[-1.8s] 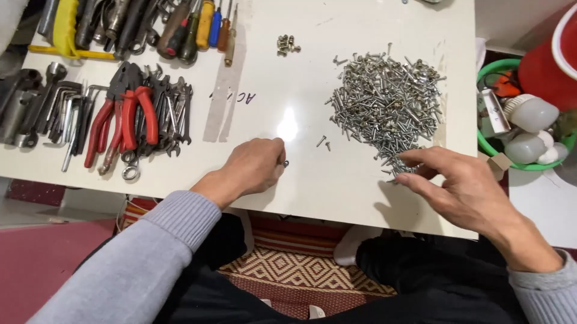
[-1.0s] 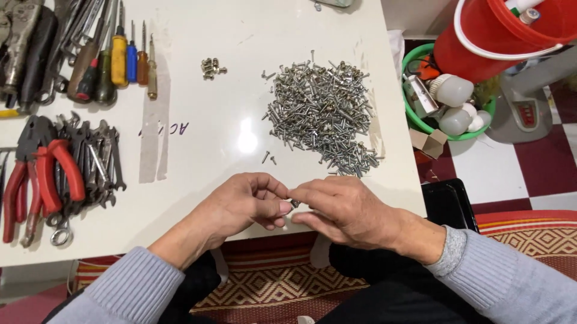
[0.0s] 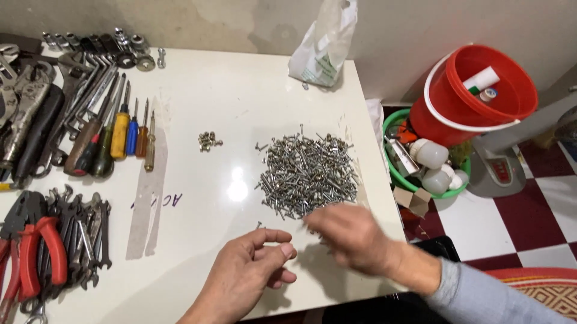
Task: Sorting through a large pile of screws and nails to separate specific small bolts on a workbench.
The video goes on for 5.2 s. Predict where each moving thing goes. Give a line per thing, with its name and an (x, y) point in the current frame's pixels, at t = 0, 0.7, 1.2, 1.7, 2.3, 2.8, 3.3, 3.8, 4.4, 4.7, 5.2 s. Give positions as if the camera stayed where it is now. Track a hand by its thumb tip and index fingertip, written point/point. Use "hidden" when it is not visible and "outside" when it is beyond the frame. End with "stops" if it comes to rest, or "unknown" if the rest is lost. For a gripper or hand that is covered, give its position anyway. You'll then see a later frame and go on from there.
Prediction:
white plastic bag: (322, 51) (317, 41) (320, 44) (317, 81) (317, 81) (317, 81) (317, 81) hidden hidden hidden hidden
bunch of short brass bolts: (209, 141) (209, 141) (209, 141) (209, 141) (209, 141) (209, 141) (207, 143) hidden hidden hidden (235, 220)
left hand: (290, 246)/(295, 243) (269, 261)/(278, 257) (254, 269)/(267, 253) (267, 284)/(266, 266) (296, 302)/(292, 282) (224, 234)/(221, 219) (213, 153)/(196, 131) (222, 159)/(224, 157) (220, 220)/(224, 207) (216, 226)/(221, 210) (239, 236)/(233, 200)
right hand: (323, 223)/(305, 223) outside/(347, 6) (351, 0)/(357, 7) (370, 260)/(371, 226) outside (331, 258)/(328, 236) (322, 242)/(321, 214) (328, 235)/(326, 214) stops

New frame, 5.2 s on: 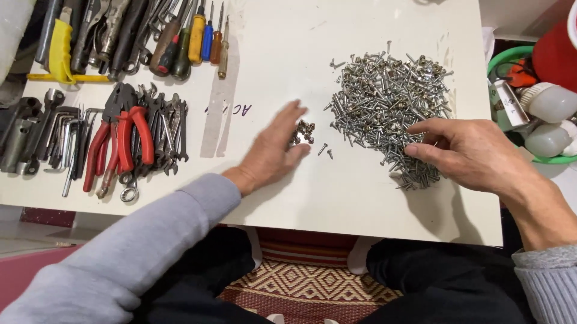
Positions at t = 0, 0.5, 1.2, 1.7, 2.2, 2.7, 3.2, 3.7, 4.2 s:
bunch of short brass bolts: (304, 132) (302, 131) (299, 131) (305, 130) (293, 128) (282, 126) stops
left hand: (306, 147)/(305, 109) (296, 142)/(290, 131) (290, 133)/(286, 123) (308, 145)/(302, 116) (308, 137)/(311, 132) (327, 154)/(327, 149) (350, 156)/(353, 146) (373, 148)/(365, 143) (366, 148)/(360, 142)
right hand: (408, 149)/(409, 131) (412, 149)/(412, 133) (414, 152)/(412, 135) (420, 147)/(419, 132) (414, 149)/(404, 141) (421, 137)/(409, 130) (409, 134)/(400, 128) (409, 134)/(400, 128) (404, 134)/(398, 128)

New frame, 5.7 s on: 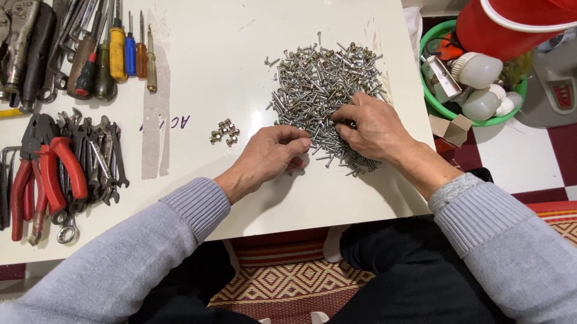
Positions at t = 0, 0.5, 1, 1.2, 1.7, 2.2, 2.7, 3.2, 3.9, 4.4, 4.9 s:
short brass bolt: hidden hidden hidden hidden (323, 105) (298, 115) (227, 144) hidden hidden hidden hidden
left hand: (311, 144)/(310, 143) (319, 137)/(312, 133) (261, 136)/(261, 129) (228, 133)/(227, 126) (238, 147)/(239, 133) (324, 275)/(309, 261) (265, 222)/(266, 215) (274, 142)/(279, 136) (308, 125)/(309, 123) (308, 125)/(308, 124) (306, 118)/(309, 111)
right hand: (341, 124)/(334, 119) (324, 136)/(325, 134) (334, 116)/(329, 108) (332, 117)/(325, 112) (327, 109)/(326, 99) (296, 127)/(299, 116) (235, 153)/(229, 142) (335, 121)/(335, 110) (375, 130)/(372, 119) (363, 123)/(358, 117) (373, 114)/(369, 112)

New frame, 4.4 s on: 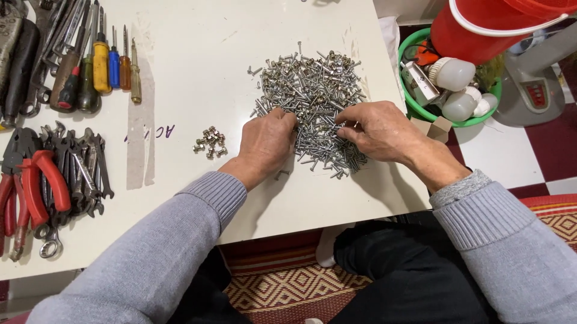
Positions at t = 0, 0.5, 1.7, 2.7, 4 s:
short brass bolt: hidden hidden (326, 102) (228, 133) hidden
left hand: (290, 131)/(290, 131) (287, 124)/(290, 118) (201, 143)/(210, 136) (187, 129)/(191, 121) (193, 135)/(192, 124)
right hand: (341, 128)/(337, 122) (351, 119)/(347, 117) (320, 103)/(317, 101) (234, 134)/(232, 129) (311, 121)/(304, 114)

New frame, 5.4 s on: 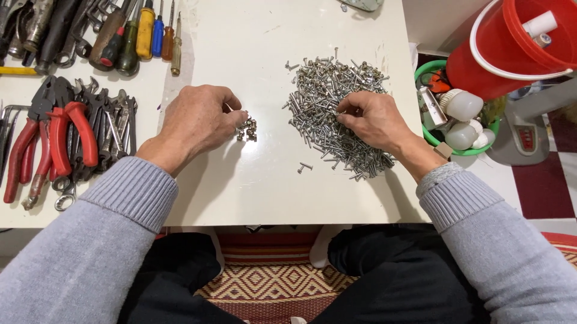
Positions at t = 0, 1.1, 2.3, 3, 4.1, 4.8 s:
short brass bolt: (340, 112) (281, 119) hidden (250, 124) stops
left hand: (239, 117)/(234, 110) (223, 106)/(225, 102) (255, 139)/(265, 133) (238, 133)/(247, 129) (330, 131)/(328, 119) (332, 121)/(326, 121)
right hand: (341, 118)/(337, 112) (287, 122)/(281, 118) (376, 138)/(370, 131) (356, 127)/(352, 126) (338, 121)/(343, 118) (334, 126)/(329, 116)

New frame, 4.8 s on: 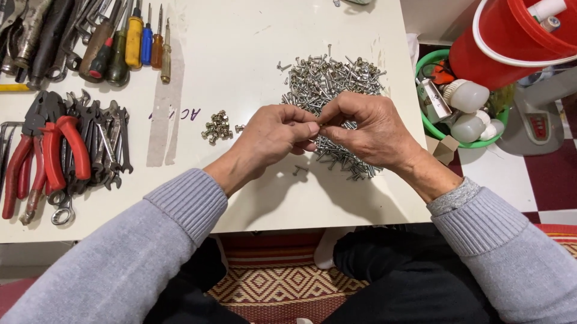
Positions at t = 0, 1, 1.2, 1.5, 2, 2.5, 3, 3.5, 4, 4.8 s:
left hand: (320, 125)/(315, 123) (219, 123)/(218, 118) (218, 123)/(218, 120) (218, 123)/(217, 121) (227, 123)/(225, 117) (233, 123)/(232, 117) (282, 121)/(283, 114) (259, 122)/(259, 119) (220, 124)/(225, 115) (203, 126)/(215, 115)
right hand: (322, 129)/(315, 119) (329, 126)/(320, 124) (333, 120)/(326, 119) (315, 114)/(309, 107) (307, 119)/(307, 117) (307, 118)/(311, 119) (277, 122)/(280, 118) (317, 99)/(311, 97) (311, 113)/(310, 109) (315, 102)/(319, 108)

